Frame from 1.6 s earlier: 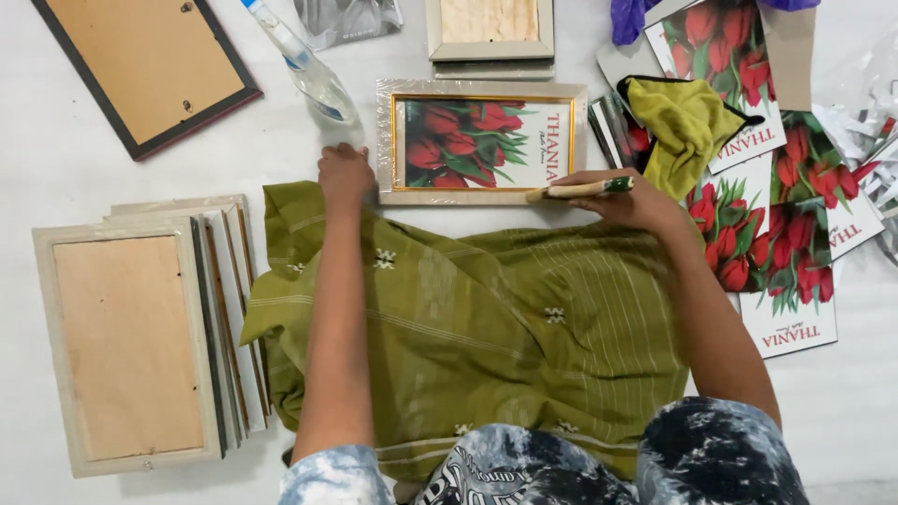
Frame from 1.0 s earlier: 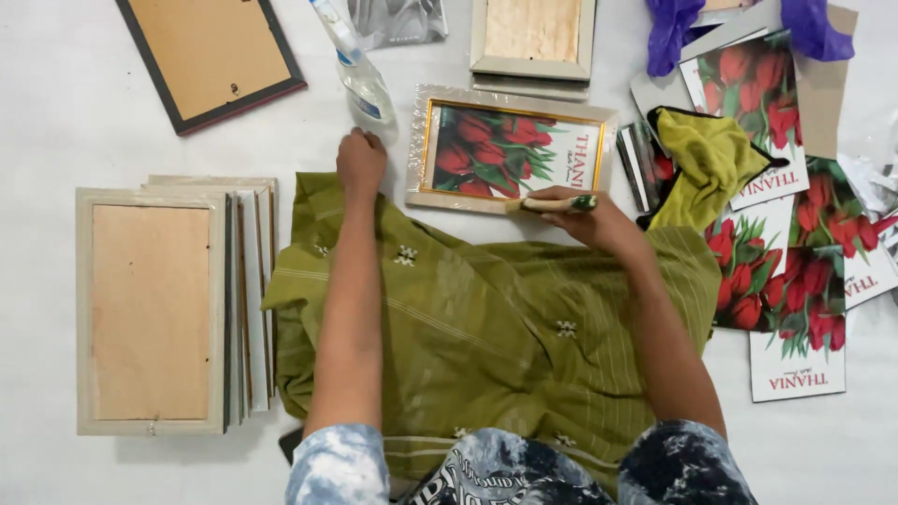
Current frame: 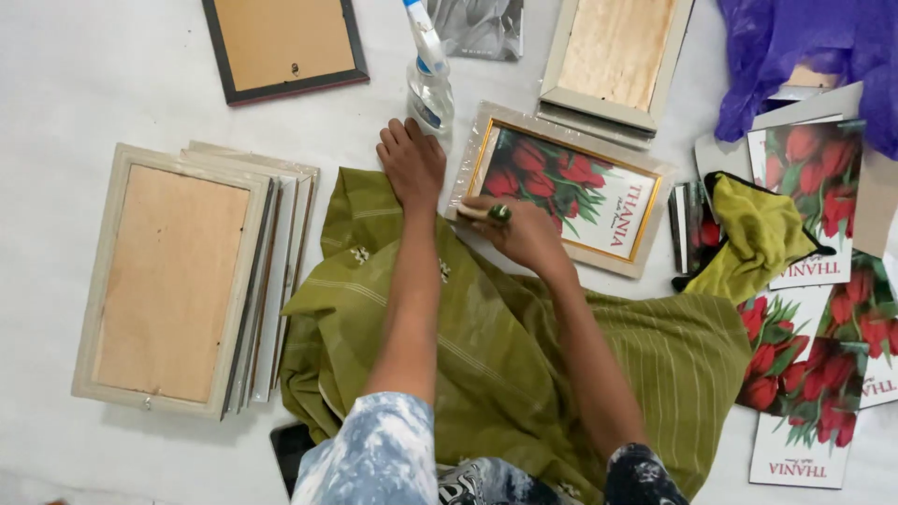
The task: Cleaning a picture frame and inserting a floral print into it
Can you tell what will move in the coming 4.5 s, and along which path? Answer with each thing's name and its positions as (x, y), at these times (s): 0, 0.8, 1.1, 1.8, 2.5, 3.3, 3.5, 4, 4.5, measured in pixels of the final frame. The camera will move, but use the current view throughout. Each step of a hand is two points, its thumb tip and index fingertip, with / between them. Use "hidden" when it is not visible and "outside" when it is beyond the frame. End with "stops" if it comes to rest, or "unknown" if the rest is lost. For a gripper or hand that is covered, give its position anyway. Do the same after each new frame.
wooden paintbrush with green tip: (480, 213) (491, 150) (482, 200) (505, 171) (495, 203) (513, 203) (525, 155) (520, 204) (515, 176)
right hand: (481, 225)/(465, 203) (469, 148)/(469, 137) (467, 199)/(472, 189) (492, 164)/(485, 162) (470, 202)/(473, 198) (496, 209)/(493, 199) (514, 155)/(510, 150) (498, 211)/(495, 202) (503, 176)/(492, 165)

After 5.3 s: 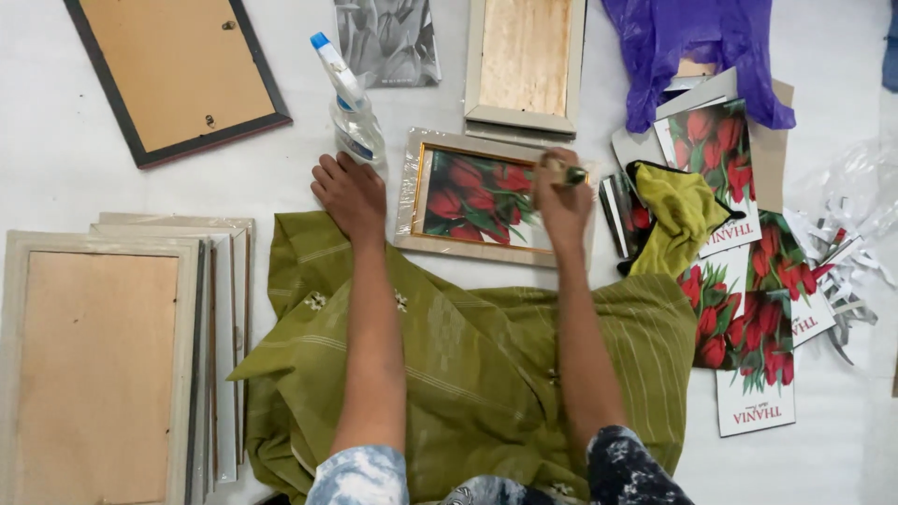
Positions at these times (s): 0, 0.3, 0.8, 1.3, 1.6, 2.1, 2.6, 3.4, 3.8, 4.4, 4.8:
wooden paintbrush with green tip: (558, 174) (478, 161) (633, 188) (482, 201) (636, 224) (474, 222) (648, 252) (626, 245) (508, 237) (553, 157) (651, 216)
right hand: (529, 170)/(538, 154) (444, 161)/(446, 141) (610, 183)/(616, 182) (434, 196)/(444, 188) (614, 210)/(618, 209) (426, 221)/(427, 208) (634, 242)/(631, 230) (592, 245)/(591, 234) (478, 255)/(467, 244) (525, 145)/(527, 167) (640, 209)/(666, 203)

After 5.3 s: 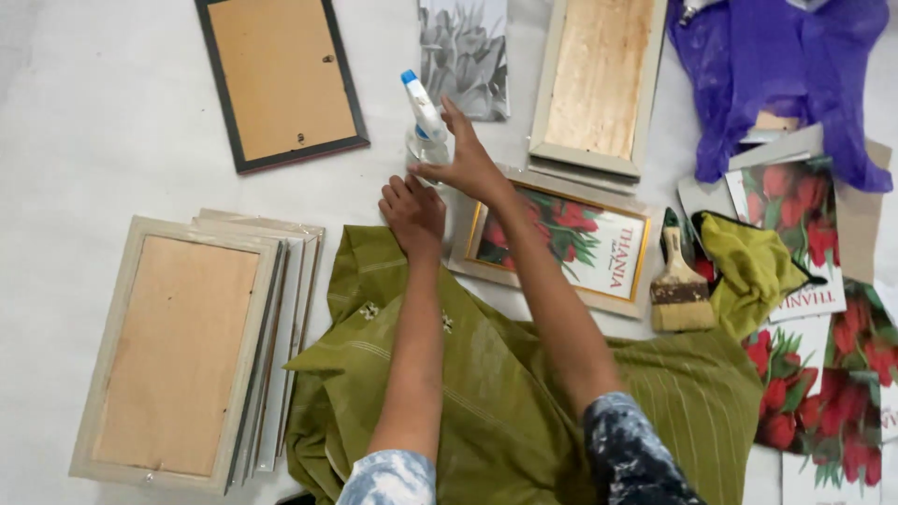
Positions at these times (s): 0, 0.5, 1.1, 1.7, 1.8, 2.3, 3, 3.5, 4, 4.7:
clear spray bottle: (427, 132) (639, 274) (678, 373) (750, 152) (726, 136) (695, 146) stops
yellow-green cloth with black trim: (751, 267) (751, 267) (751, 267) (751, 267) (751, 267) (758, 271) (846, 305) (750, 282) (557, 246) (604, 249)
right hand: (409, 172)/(444, 97) (612, 231)/(614, 227) (644, 334)/(661, 317) (767, 123)/(767, 139) (738, 107)/(743, 126) (717, 232)/(757, 217) outside (699, 273)/(700, 231) (542, 234)/(556, 210) (605, 240)/(615, 212)

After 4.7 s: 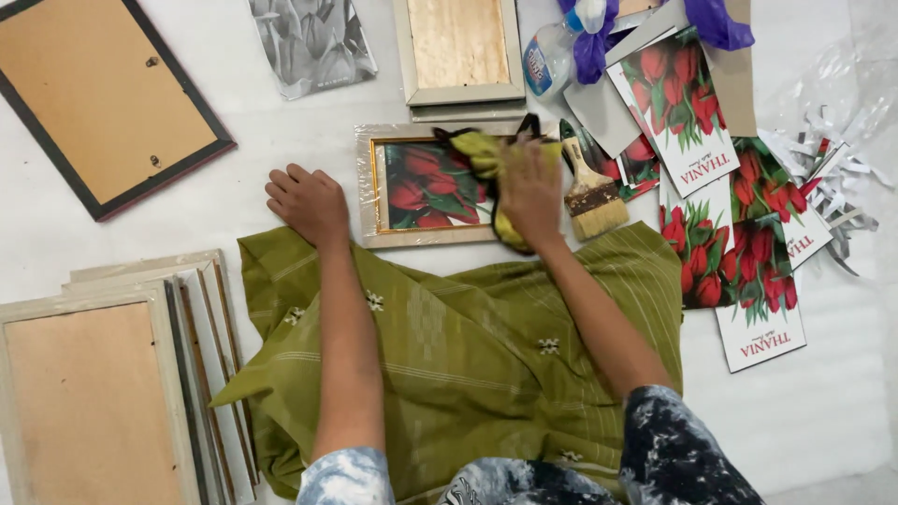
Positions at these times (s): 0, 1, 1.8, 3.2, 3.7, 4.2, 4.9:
yellow-green cloth with black trim: (505, 180) (507, 162) (448, 195) (394, 169) (393, 201) (384, 193) (543, 194)
left hand: (311, 177)/(304, 180) (313, 175)/(305, 178) (313, 175)/(303, 177) (344, 165)/(315, 167) (320, 166)/(311, 176) (325, 172)/(313, 167) (363, 161)/(319, 169)
right hand: (501, 171)/(501, 140) (477, 202)/(482, 194) (428, 201)/(428, 173) (365, 177)/(354, 148) (370, 231)/(360, 200) (356, 211)/(355, 179) (527, 196)/(549, 175)

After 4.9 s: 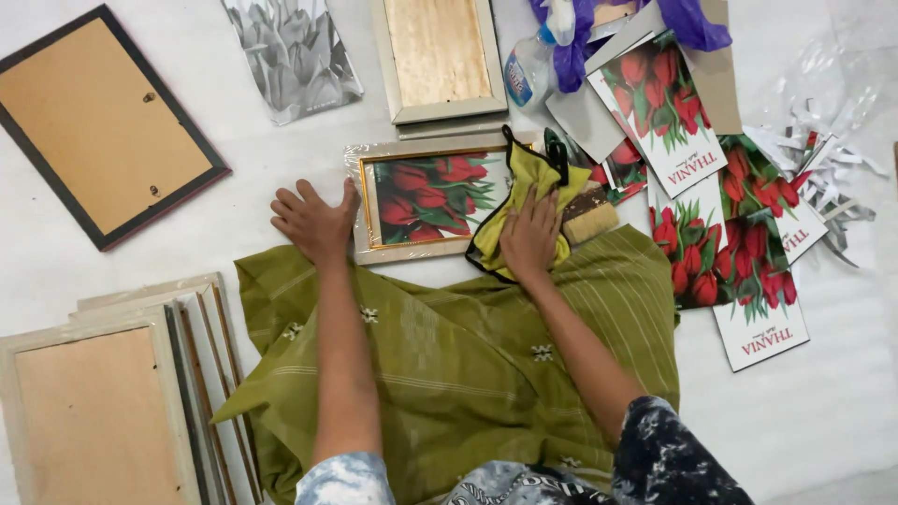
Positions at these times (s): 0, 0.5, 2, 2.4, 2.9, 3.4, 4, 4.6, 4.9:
yellow-green cloth with black trim: (528, 203) (460, 178) (374, 209) (493, 200) (513, 210) (477, 208) (495, 216) (464, 221) (513, 183)
left hand: (351, 181)/(308, 192) (324, 180)/(307, 192) (313, 189)/(304, 194) (328, 181)/(312, 193) (329, 181)/(312, 192) (328, 184)/(311, 196) (324, 191)/(306, 188) (343, 228)/(305, 181) (345, 228)/(305, 181)
right hand: (513, 207)/(534, 184) (424, 166)/(432, 152) (342, 222)/(340, 193) (493, 218)/(489, 203) (487, 223)/(497, 201) (469, 222)/(454, 200) (480, 238)/(470, 220) (453, 252)/(440, 237) (501, 187)/(499, 163)

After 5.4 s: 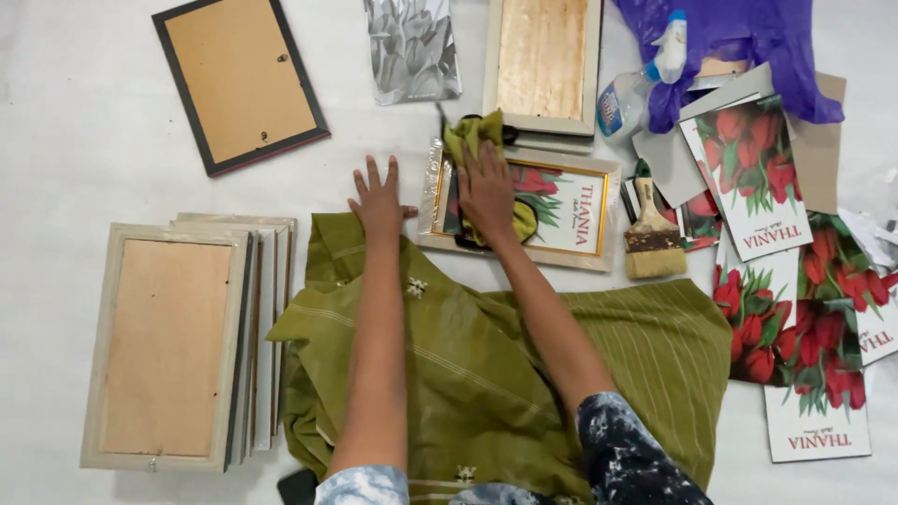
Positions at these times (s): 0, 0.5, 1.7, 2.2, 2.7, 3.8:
yellow-green cloth with black trim: (484, 175) (454, 231) (454, 197) (598, 236) (492, 225) (466, 173)
right hand: (459, 168)/(462, 143) (428, 250)/(426, 238) (433, 196)/(435, 171) (586, 248)/(599, 222) (456, 257)/(447, 236) (431, 164)/(422, 141)

